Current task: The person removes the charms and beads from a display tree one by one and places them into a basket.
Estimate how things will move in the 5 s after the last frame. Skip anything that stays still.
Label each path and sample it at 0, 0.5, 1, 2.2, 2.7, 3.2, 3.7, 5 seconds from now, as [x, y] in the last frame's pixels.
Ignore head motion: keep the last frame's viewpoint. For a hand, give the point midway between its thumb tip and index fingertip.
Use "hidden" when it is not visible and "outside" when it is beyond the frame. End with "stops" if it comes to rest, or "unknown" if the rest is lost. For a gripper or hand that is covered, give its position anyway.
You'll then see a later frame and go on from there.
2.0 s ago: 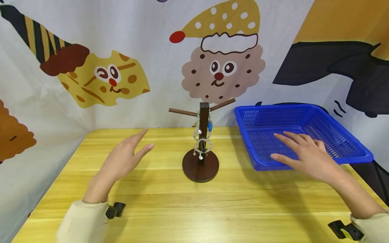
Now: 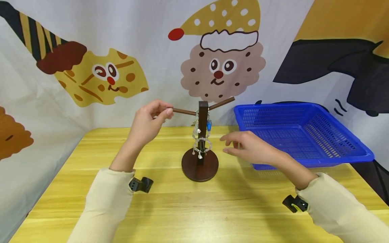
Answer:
pale bead bracelet: [202, 145] [202, 145] [202, 146] [203, 153] [205, 159] [210, 157] [221, 152] [270, 141]
right hand: [223, 146] [213, 144] [209, 143] [212, 152] [212, 156] [220, 154] [231, 150] [285, 143]

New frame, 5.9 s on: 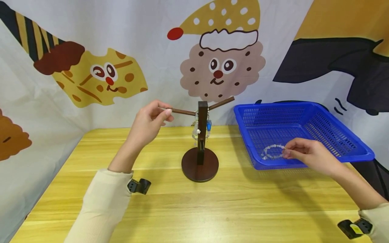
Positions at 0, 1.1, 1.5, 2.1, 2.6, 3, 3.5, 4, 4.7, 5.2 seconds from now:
pale bead bracelet: [274, 152] [263, 157] stops
blue charm keychain: [209, 125] [209, 125] [209, 125] [209, 125] [209, 125] [209, 125] [209, 126] [209, 129] [217, 127] [223, 125]
right hand: [287, 153] [283, 143] [270, 138] [243, 133] [226, 129] [214, 125] [209, 123] [211, 126] [219, 123] [225, 122]

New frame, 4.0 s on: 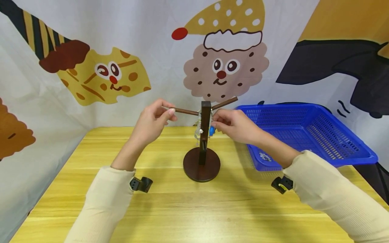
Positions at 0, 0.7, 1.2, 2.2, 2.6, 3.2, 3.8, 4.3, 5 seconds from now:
blue charm keychain: [212, 129] [221, 127] [227, 125] [236, 122] [239, 120] [243, 120] [254, 127] [266, 136] [278, 154]
right hand: [214, 126] [222, 124] [228, 122] [238, 118] [242, 117] [247, 116] [257, 123] [271, 133] [282, 151]

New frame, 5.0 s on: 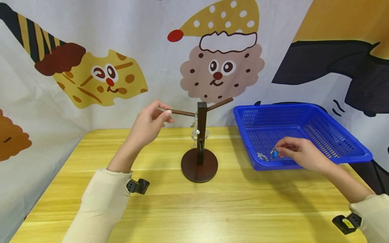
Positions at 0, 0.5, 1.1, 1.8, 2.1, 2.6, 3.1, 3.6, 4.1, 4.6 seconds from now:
right hand: [278, 150] [274, 148] [263, 138] [248, 124] [240, 117] [233, 102] stops

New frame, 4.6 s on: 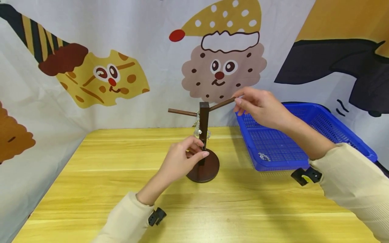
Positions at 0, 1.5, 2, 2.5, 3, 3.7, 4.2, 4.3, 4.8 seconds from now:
left hand: [207, 152] [199, 150] [191, 145] [185, 137] [184, 133] [183, 133] [184, 130] [186, 129] [204, 124]
right hand: [236, 101] [237, 108] [237, 114] [227, 121] [219, 125] [234, 125] stops

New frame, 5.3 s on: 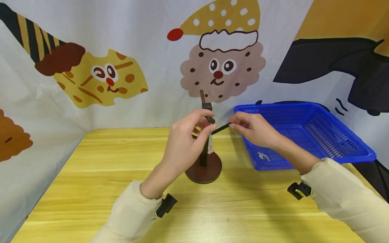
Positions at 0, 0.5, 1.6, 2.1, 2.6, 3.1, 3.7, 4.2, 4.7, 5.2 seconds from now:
left hand: [216, 121] [218, 122] [203, 120] [197, 119] [195, 118] [193, 113] [190, 107] [191, 103] stops
right hand: [232, 126] [232, 126] [235, 136] [232, 139] [232, 139] [232, 142] [228, 147] [224, 148] [220, 150] [223, 146]

